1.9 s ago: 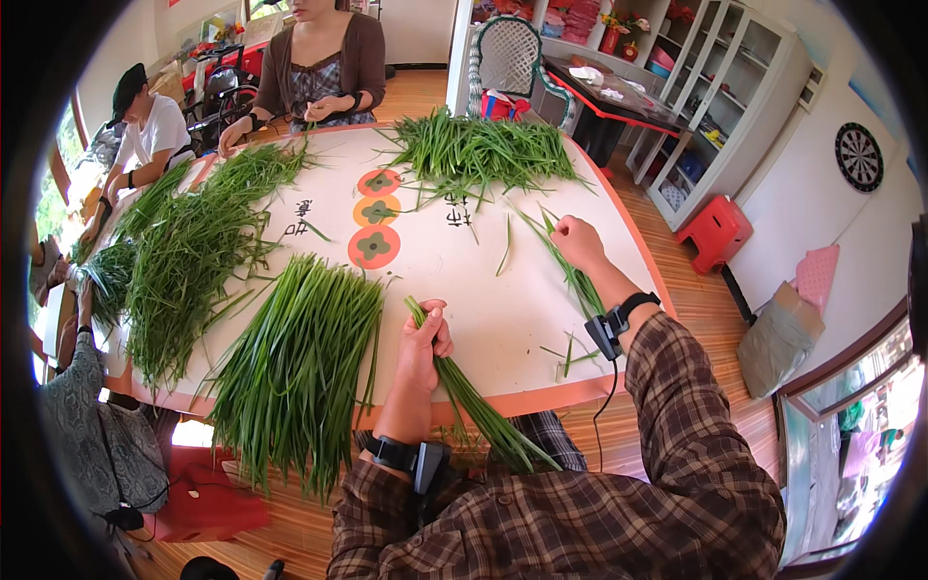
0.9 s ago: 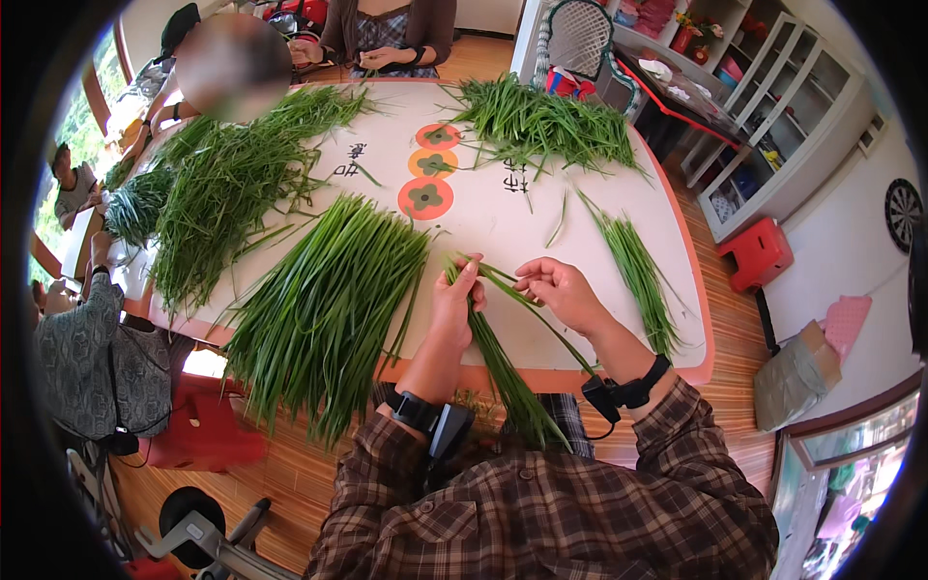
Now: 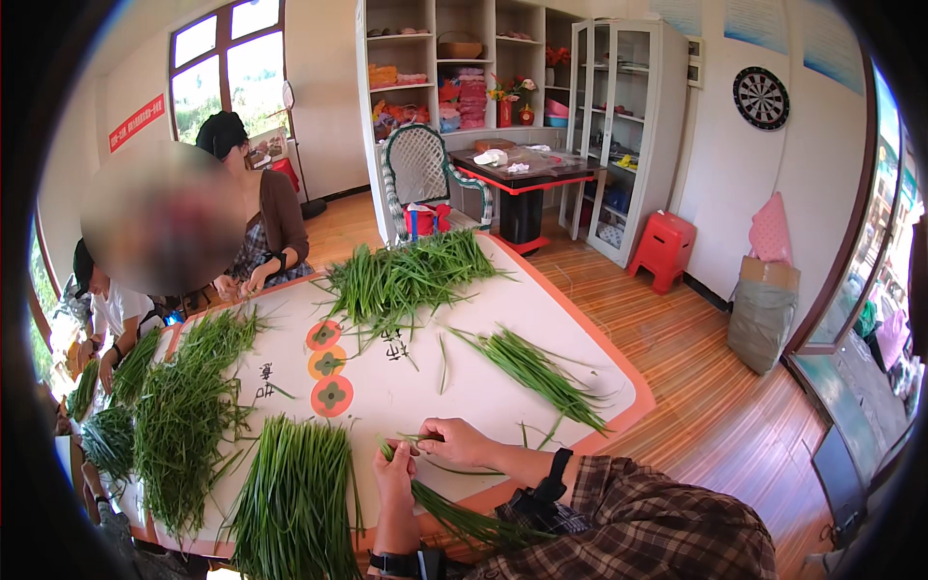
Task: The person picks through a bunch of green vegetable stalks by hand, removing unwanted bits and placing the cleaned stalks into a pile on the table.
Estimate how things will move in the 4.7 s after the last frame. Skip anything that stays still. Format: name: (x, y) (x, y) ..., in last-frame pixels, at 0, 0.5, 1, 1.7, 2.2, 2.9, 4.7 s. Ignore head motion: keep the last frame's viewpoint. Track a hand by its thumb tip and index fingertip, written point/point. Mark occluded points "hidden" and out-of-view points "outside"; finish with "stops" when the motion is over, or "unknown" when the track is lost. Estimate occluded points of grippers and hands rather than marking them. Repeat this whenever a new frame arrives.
long green chive stalk: (442, 464) (443, 453) (446, 445) (431, 459) (435, 463) (437, 467) hidden
left hand: (404, 443)/(404, 445) (396, 440)/(401, 448) (407, 446)/(419, 450) (405, 442)/(406, 445) (415, 446)/(411, 449) (422, 451)/(417, 449) (382, 439)/(381, 442)
right hand: (421, 446)/(426, 442) (425, 442)/(427, 440) (426, 404)/(425, 411) (421, 454)/(424, 453) (427, 454)/(434, 458) (437, 457)/(440, 451) (483, 457)/(473, 438)

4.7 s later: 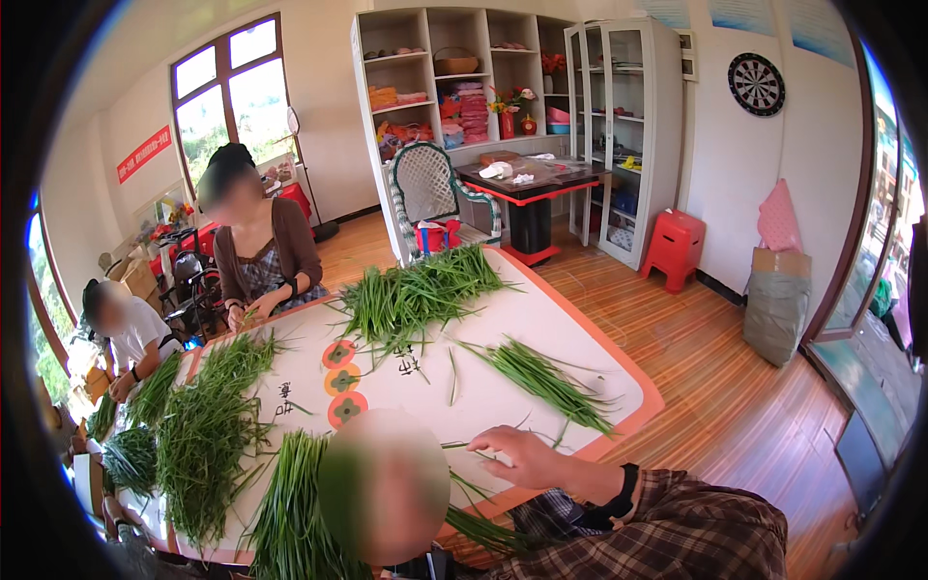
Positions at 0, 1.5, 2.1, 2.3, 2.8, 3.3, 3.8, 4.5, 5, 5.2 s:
bunch of green chive stalks: (464, 522) (464, 527) (464, 524) (464, 523) (464, 519) (459, 517) (457, 516) (454, 515) (446, 512) (443, 513)
left hand: (394, 450)/(394, 454) (391, 459)/(394, 461) (393, 462)/(392, 461) (395, 461)/(393, 458) (391, 461)/(385, 456) (392, 462)/(381, 453) (394, 468)/(376, 451) (415, 475)/(398, 451) (394, 455)/(402, 450) (384, 455)/(396, 456)
right hand: (488, 465)/(478, 446) (457, 486)/(451, 478) (513, 434)/(511, 445) (524, 421)/(524, 433) (505, 477)/(502, 472) (456, 490)/(438, 480) (499, 452)/(499, 466) (560, 392)/(563, 380) (562, 377)/(563, 373) (565, 367)/(566, 361)

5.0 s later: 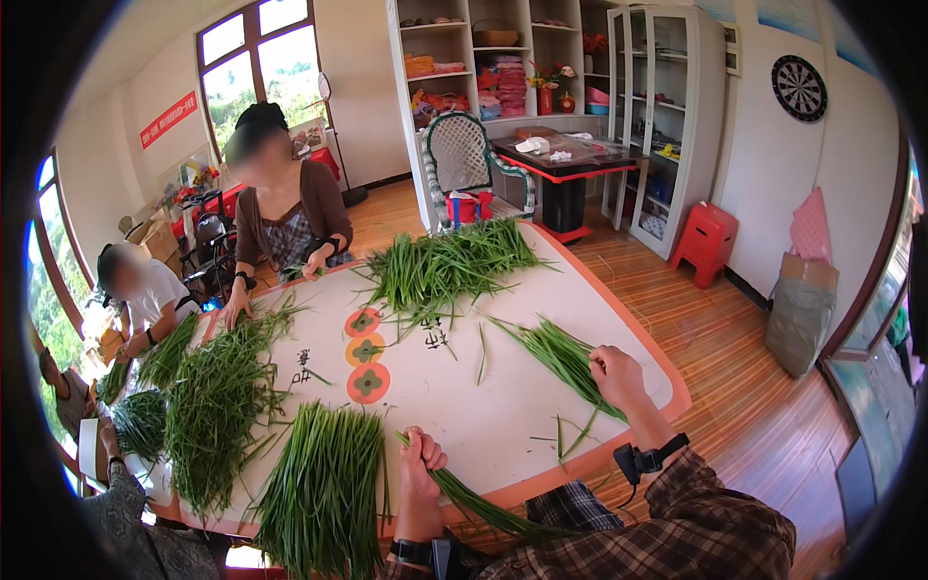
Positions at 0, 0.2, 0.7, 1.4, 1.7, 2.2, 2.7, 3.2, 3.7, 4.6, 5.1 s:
bunch of green chive stalks: (464, 496) (460, 497) (464, 496) (466, 492) (468, 493) (469, 493) (470, 494) (473, 492) (467, 497) (475, 484) (484, 489)
long green chive stalk: hidden hidden hidden hidden hidden hidden hidden hidden hidden (503, 393) (478, 455)
right hand: (596, 364)/(597, 359) (600, 354)/(602, 348) (599, 354)/(599, 349) (543, 345)/(545, 342) (545, 341)/(549, 339) (547, 343)/(553, 342) (484, 158)/(473, 122) (531, 336)/(538, 333) (531, 317)/(535, 315) (452, 359)/(457, 357) (483, 403)/(483, 403)

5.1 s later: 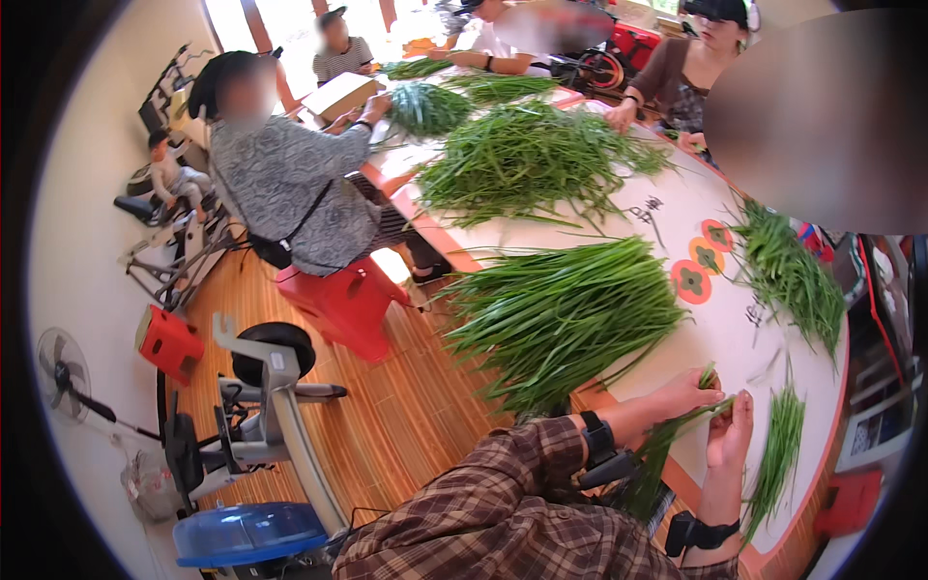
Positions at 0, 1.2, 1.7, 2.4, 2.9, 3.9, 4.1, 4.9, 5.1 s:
bunch of green chive stalks: (658, 445) (655, 434) (653, 440) (646, 437) (628, 482) (627, 444) (629, 445) (632, 438) (630, 454)
left hand: (718, 388)/(712, 394) (708, 388)/(706, 396) (709, 393)/(704, 402) (699, 390)/(696, 400) (700, 393)/(696, 404) (680, 391)/(686, 387) (681, 390)/(689, 381) (682, 390)/(684, 391) (688, 388)/(690, 389)
right hand: (736, 395)/(735, 395) (719, 389)/(709, 386) (717, 388)/(714, 388) (708, 390)/(704, 391) (714, 387)/(707, 395) (740, 409)/(737, 409) (765, 438)/(771, 431) (777, 453)/(780, 449) (794, 453)/(798, 448)

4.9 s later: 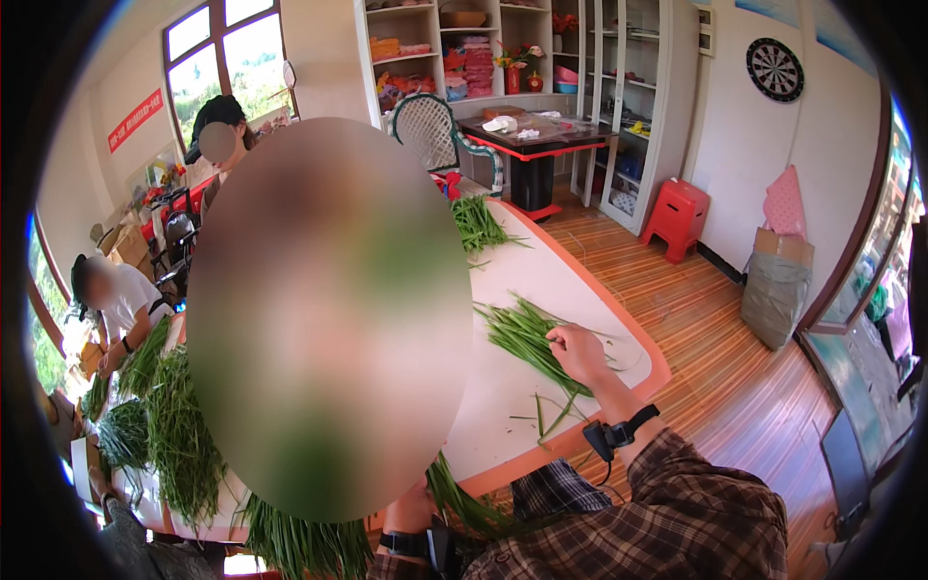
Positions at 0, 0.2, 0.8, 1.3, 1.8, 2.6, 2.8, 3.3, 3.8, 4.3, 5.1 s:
long green chive stalk: hidden hidden hidden hidden (546, 313) (449, 454) hidden hidden hidden hidden hidden
left hand: (428, 429)/(432, 426) (428, 424)/(432, 421) (421, 413)/(429, 424) (417, 414)/(420, 425) (412, 414)/(420, 415) (433, 426)/(434, 427) (443, 429)/(445, 430) (444, 431)/(445, 435) (423, 423)/(425, 427) (425, 423)/(424, 424) (416, 421)/(419, 424)
right hand: (554, 345)/(553, 339) (562, 329)/(561, 321) (555, 334)/(551, 325) (527, 337)/(535, 332) (543, 294)/(540, 298) (445, 418)/(441, 411) (440, 417)/(439, 417) (466, 375)/(469, 383) (470, 402)/(472, 392) (434, 429)/(429, 419) (474, 379)/(478, 388)

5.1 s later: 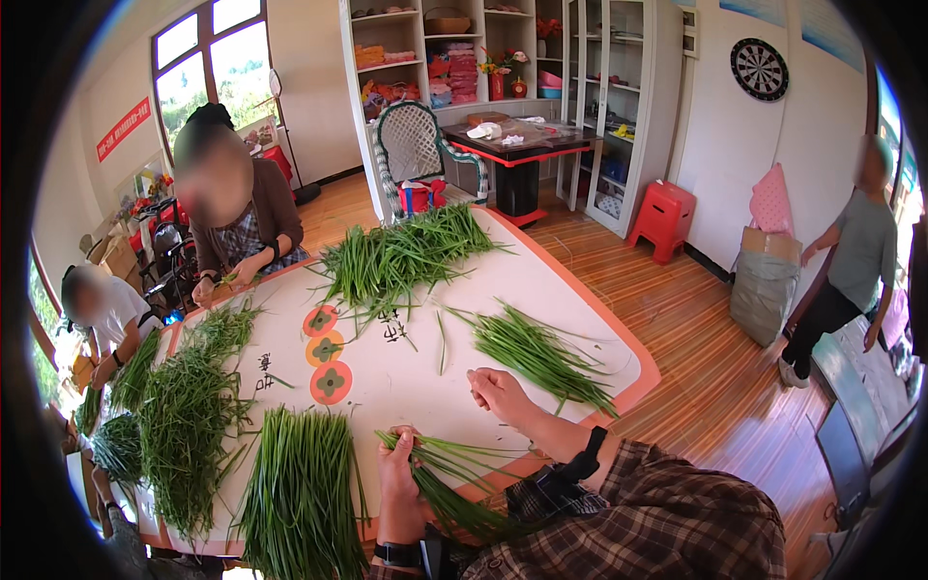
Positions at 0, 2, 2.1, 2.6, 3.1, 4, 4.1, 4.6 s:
bunch of green chive stalks: (441, 493) (443, 483) (435, 484) (440, 483) (436, 478) (442, 475) (434, 472) (435, 468)
left hand: (407, 432)/(410, 435) (386, 424)/(393, 424) (380, 426)/(387, 425) (390, 423)/(397, 425) (371, 426)/(386, 431) (369, 425)/(381, 427) (370, 426)/(382, 427) (374, 424)/(389, 425)
right hand: (463, 389)/(467, 397) (496, 387)/(497, 391) (502, 385)/(503, 377) (455, 429)/(443, 407) (478, 419)/(458, 399) (518, 379)/(517, 383) (482, 411)/(475, 409) (433, 446)/(439, 442)

